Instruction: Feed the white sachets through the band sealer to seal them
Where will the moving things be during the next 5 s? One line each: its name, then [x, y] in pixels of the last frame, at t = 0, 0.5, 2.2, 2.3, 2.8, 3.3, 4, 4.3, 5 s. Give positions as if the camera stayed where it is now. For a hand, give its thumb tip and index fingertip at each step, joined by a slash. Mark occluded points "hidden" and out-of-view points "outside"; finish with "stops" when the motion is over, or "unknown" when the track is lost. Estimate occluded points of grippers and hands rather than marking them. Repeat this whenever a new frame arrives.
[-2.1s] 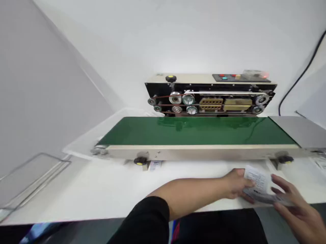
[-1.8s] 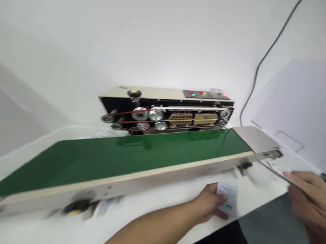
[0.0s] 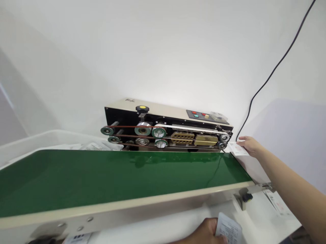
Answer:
white sachet: [237, 148] [231, 146] [206, 151] stops
white sachet: hidden hidden [229, 230] [226, 224] [232, 233] [230, 234] [246, 227] [266, 178] [230, 146]
white sachet: [229, 229] [229, 228] hidden hidden hidden hidden [228, 243] [230, 241] [228, 233]
left hand: [231, 243]/[236, 239] [233, 243]/[236, 239] [233, 232]/[230, 231] [233, 231]/[230, 228] [231, 224]/[227, 228] [230, 226]/[229, 230] [232, 226]/[229, 232] [233, 226]/[229, 234] [230, 227]/[230, 236]
right hand: [236, 143]/[238, 138] [230, 143]/[231, 138] [226, 230]/[230, 234] [225, 233]/[229, 241] [230, 237]/[226, 234] [228, 234]/[224, 231] [244, 212]/[246, 218] [271, 179]/[271, 182] [239, 152]/[240, 155]

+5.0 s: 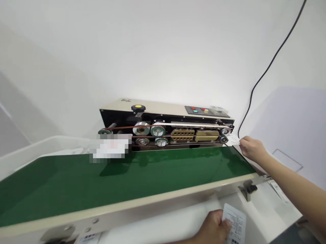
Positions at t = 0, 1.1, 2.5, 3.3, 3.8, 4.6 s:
white sachet: [232, 140] [221, 146] [225, 142] [205, 147] stops
left hand: [236, 217]/[236, 226] [238, 219]/[238, 227] [236, 219]/[239, 225] [236, 221]/[237, 223] [239, 235]/[238, 223] outside/[234, 231]
right hand: [241, 144]/[242, 147] [235, 149]/[234, 153] [236, 144]/[234, 145] [240, 163]/[241, 158] [246, 221]/[245, 210] unknown

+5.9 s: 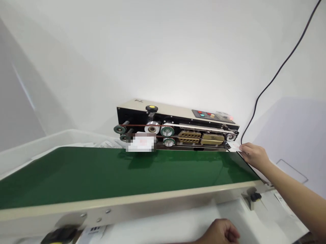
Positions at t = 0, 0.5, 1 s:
white sachet: [234, 146] [227, 146] [219, 146]
right hand: [242, 149]/[240, 150] [235, 148]/[233, 148] [227, 150]/[227, 149]

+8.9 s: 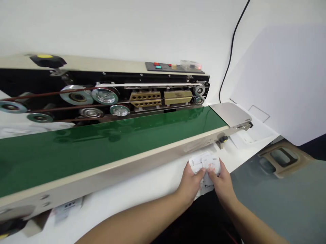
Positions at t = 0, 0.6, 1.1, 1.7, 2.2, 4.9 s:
bunch of white sachets: [205, 169] [201, 173] [200, 174] [203, 176] [204, 173] [203, 169]
white sachet: hidden [213, 173] [218, 172] [237, 166] [227, 98] [119, 110]
left hand: [209, 165]/[202, 158] [208, 166]/[203, 159] [208, 166]/[202, 159] [208, 169]/[204, 161] [207, 171]/[204, 161] [205, 171]/[204, 160]
right hand: [208, 167]/[214, 156] [212, 172]/[209, 166] [216, 170]/[211, 166] [238, 160]/[250, 144] [241, 107]/[243, 109] [207, 169]/[208, 155]

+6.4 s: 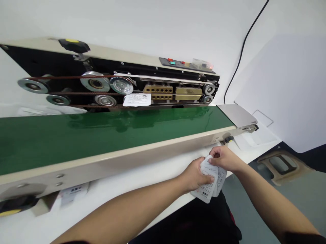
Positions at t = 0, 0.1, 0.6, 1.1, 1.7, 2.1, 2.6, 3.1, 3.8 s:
bunch of white sachets: [210, 180] [210, 179] [209, 178] [208, 179] [210, 179] [210, 179] [209, 179] [213, 170] [212, 165]
white sachet: hidden hidden hidden hidden [216, 160] [217, 160] [233, 138] [233, 98] [216, 98]
right hand: [209, 161]/[211, 160] [210, 159]/[212, 158] [211, 157]/[208, 154] [213, 155]/[213, 157] [216, 155]/[215, 154] [220, 160]/[218, 158] [237, 137]/[236, 139] [240, 99]/[238, 102] [226, 101]/[223, 103]

